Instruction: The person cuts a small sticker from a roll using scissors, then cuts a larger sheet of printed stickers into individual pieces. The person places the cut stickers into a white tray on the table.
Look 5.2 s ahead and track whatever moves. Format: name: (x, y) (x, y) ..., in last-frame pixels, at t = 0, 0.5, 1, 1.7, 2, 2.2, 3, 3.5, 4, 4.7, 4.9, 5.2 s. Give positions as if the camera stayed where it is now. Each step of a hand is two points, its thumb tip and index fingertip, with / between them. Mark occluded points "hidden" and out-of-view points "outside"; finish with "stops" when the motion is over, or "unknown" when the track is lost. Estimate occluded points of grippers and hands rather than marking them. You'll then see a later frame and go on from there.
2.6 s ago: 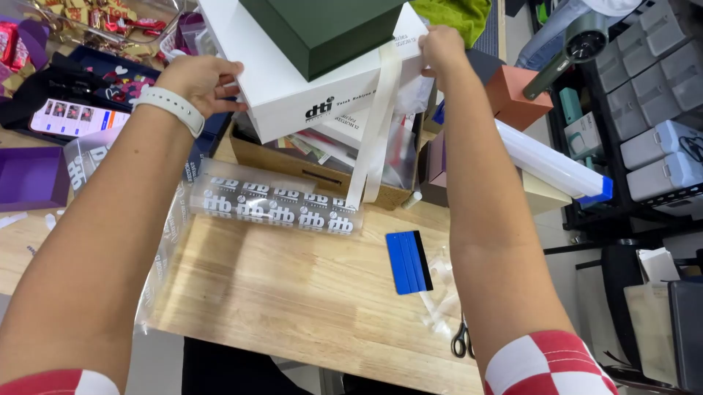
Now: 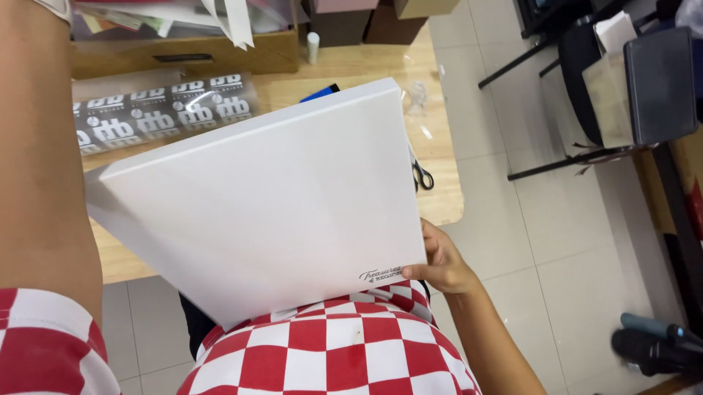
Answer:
white box lid (tray): (275, 203) (440, 172) (583, 145) (295, 275) (278, 238) (275, 227) (311, 204) (287, 208) stops
blue squeegee card: (321, 93) (321, 93) (346, 126) (155, 189) (149, 205) stops
black-handled scissors: (418, 169) (418, 169) (418, 169) (418, 169) (418, 169) (418, 169) (418, 169) (418, 169) (422, 175) (434, 196) (417, 214) (379, 203)
small clear sticker with black lettering: hidden hidden hidden hidden hidden hidden hidden hidden hidden (15, 241) (240, 201) (319, 178)

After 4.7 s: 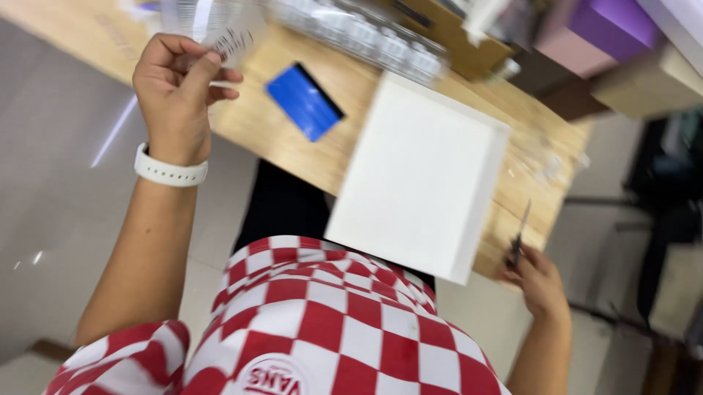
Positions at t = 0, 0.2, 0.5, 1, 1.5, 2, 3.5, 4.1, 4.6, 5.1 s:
black-handled scissors: (517, 241) (503, 245) (474, 214) (519, 203) (538, 221) (508, 212) (523, 216) (521, 220) (520, 221) (518, 225)
small clear sticker with black lettering: (233, 42) (388, 134) (447, 162) (418, 160) (488, 165) (494, 174) (508, 175) (515, 176) (515, 181) (523, 181)
left hand: (216, 55)/(202, 54) (378, 131)/(376, 116) (439, 153)/(440, 149) (415, 149)/(415, 143) (489, 175)/(487, 151) (502, 183)/(489, 164) (513, 182)/(517, 169) (515, 178)/(518, 167) (515, 177)/(524, 168) (518, 179)/(524, 167)
right hand: (513, 256)/(510, 248) (484, 255)/(495, 236) (442, 226)/(468, 208) (486, 225)/(499, 206) (515, 228)/(499, 216) (478, 219)/(473, 205) (499, 229)/(484, 210) (500, 238)/(479, 215) (499, 240)/(478, 217) (499, 244)/(477, 221)

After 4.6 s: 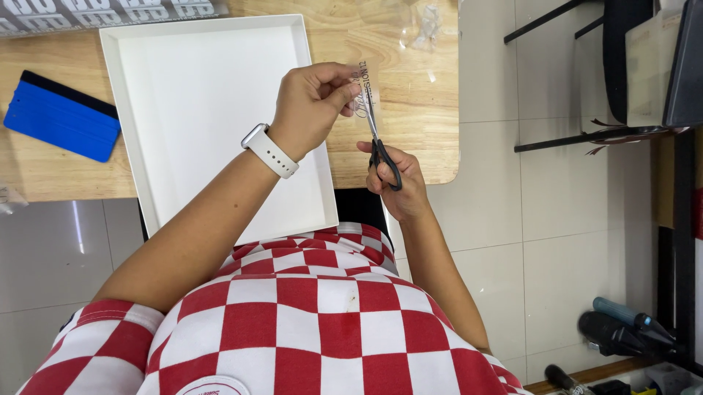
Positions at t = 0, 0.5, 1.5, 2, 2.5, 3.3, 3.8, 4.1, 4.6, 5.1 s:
black-handled scissors: (377, 140) (378, 145) (383, 142) (388, 135) (389, 133) (382, 140) (382, 136) (391, 139) (388, 130) (386, 134)
small clear sticker with black lettering: (362, 91) (369, 88) (361, 94) (368, 112) (377, 106) (361, 100) (364, 90) (378, 85) (383, 84) (386, 93)
left hand: (360, 87)/(365, 70) (362, 89)/(361, 70) (362, 89)/(359, 92) (370, 114)/(369, 107) (374, 111)/(373, 103) (372, 97)/(368, 96) (374, 105)/(368, 92) (374, 96)/(373, 79) (378, 99)/(375, 89) (375, 94)/(379, 83)
right hand: (380, 166)/(360, 147) (383, 170)/(362, 150) (392, 163)/(364, 147) (402, 154)/(367, 142) (391, 152)/(370, 138) (378, 159)/(366, 144) (373, 152)/(368, 138) (391, 155)/(375, 141) (384, 152)/(370, 132) (387, 156)/(370, 139)

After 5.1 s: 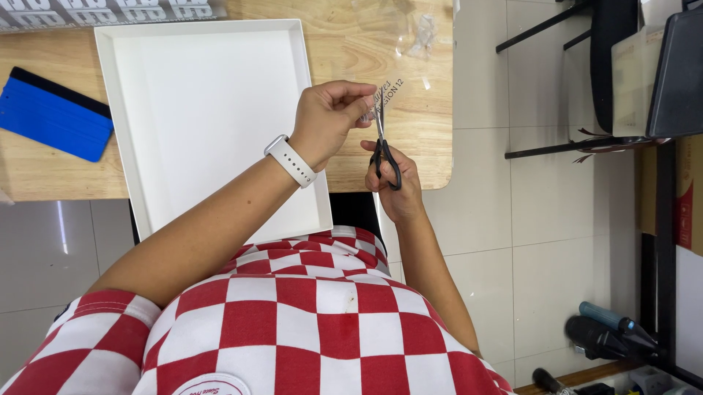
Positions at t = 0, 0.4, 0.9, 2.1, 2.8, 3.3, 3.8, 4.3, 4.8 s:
black-handled scissors: (381, 139) (381, 143) (385, 141) (384, 146) (385, 142) (384, 118) (380, 141) stops
small clear sticker with black lettering: (382, 99) (385, 100) (383, 94) (376, 103) (380, 111) (356, 91) (354, 107) stops
left hand: (372, 100)/(376, 89) (371, 104)/(372, 92) (372, 110)/(373, 96) (381, 105)/(381, 106) (382, 113)/(384, 115) (361, 89)/(363, 84) (366, 112)/(363, 116) stops
right hand: (382, 161)/(366, 143) (383, 165)/(365, 148) (386, 162)/(367, 145) (374, 166)/(371, 146) (374, 160)/(373, 143) (380, 130)/(373, 124) (378, 166)/(369, 145) (385, 167)/(373, 145) (384, 167)/(374, 146)

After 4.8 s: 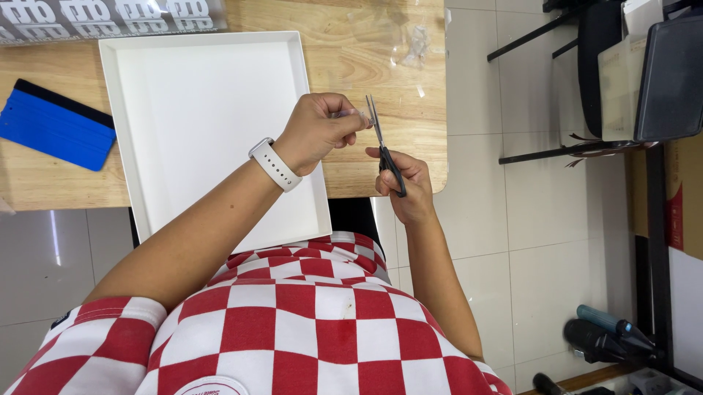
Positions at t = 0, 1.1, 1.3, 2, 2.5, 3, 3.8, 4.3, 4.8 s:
small clear sticker with black lettering: (355, 116) (353, 103) (356, 108) (359, 107) (360, 106) (360, 107) (358, 111) (370, 128) (372, 124)
left hand: (363, 124)/(362, 127) (355, 107)/(351, 99) (358, 112)/(356, 103) (350, 110)/(356, 102) (352, 118)/(356, 102) (357, 117)/(356, 103) (358, 101)/(357, 98) (367, 131)/(370, 126) (367, 129)/(371, 125)
right hand: (382, 173)/(372, 152) (380, 183)/(364, 163) (381, 182)/(364, 164) (376, 181)/(363, 164) (378, 180)/(363, 163) (378, 180)/(361, 163) (379, 183)/(362, 163) (398, 171)/(370, 155) (386, 170)/(369, 154)

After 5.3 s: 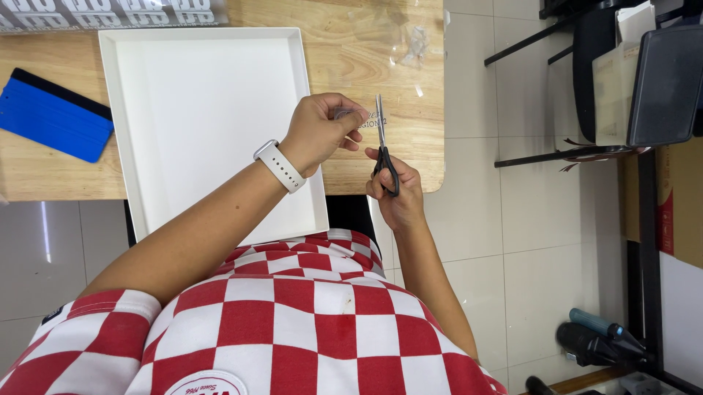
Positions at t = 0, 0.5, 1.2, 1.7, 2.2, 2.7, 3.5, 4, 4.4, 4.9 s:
black-handled scissors: (383, 148) (382, 139) (371, 150) (369, 151) (371, 148) (370, 148) (370, 152) (367, 156) stops
small clear sticker with black lettering: (364, 118) (354, 96) (347, 107) (350, 109) (355, 106) (355, 104) (356, 108) (352, 116) (352, 120) (349, 125)
left hand: (363, 120)/(368, 114) (352, 97)/(355, 94) (351, 115)/(349, 90) (355, 120)/(347, 93) (357, 110)/(350, 103) (353, 101)/(346, 90) (355, 105)/(347, 94) (355, 95)/(357, 88) (354, 98)/(356, 92) (352, 102)/(357, 94)
right hand: (380, 169)/(369, 152) (376, 155)/(370, 143) (371, 174)/(358, 158) (370, 177)/(357, 155) (371, 172)/(359, 153) (370, 172)/(358, 153) (368, 175)/(358, 155) (364, 181)/(357, 160) stops

